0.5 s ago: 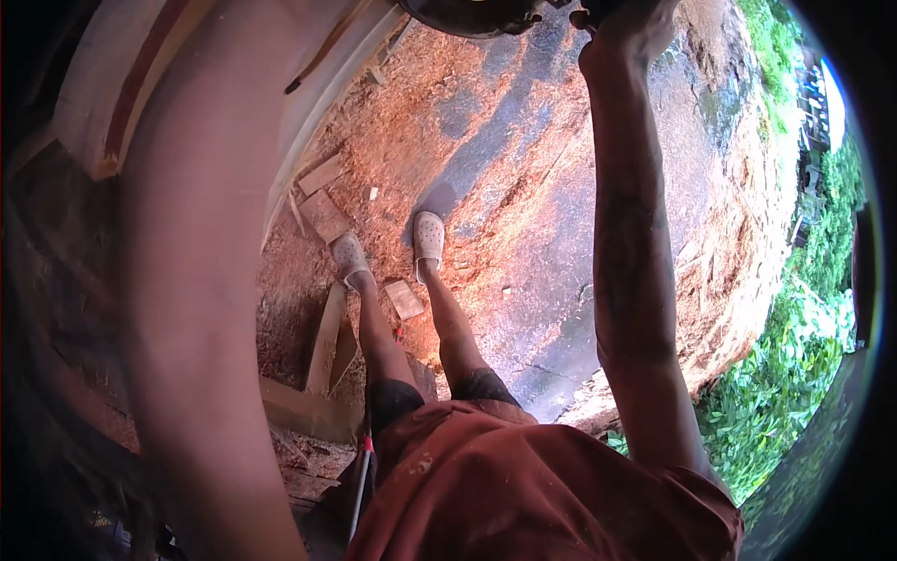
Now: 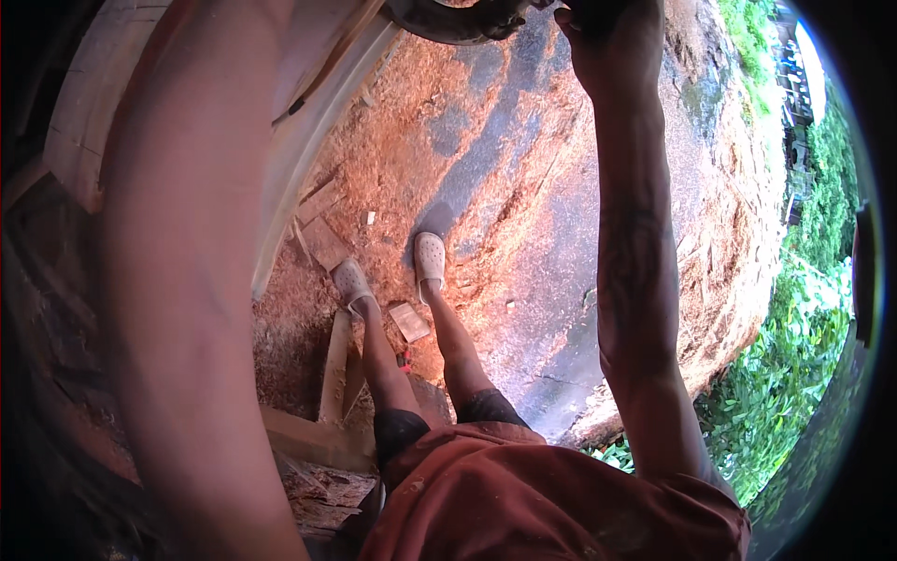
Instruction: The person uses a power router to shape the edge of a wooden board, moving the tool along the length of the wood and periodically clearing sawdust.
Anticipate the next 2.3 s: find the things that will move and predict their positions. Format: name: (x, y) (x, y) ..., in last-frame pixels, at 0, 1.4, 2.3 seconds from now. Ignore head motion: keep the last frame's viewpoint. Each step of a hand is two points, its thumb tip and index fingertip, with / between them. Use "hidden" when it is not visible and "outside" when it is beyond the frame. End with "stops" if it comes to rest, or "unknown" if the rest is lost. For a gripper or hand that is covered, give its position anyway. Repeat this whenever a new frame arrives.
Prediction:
dark green power router: (484, 18) (438, 29) (371, 172)
right hand: outside (622, 93)/(548, 60) (515, 283)/(456, 207)

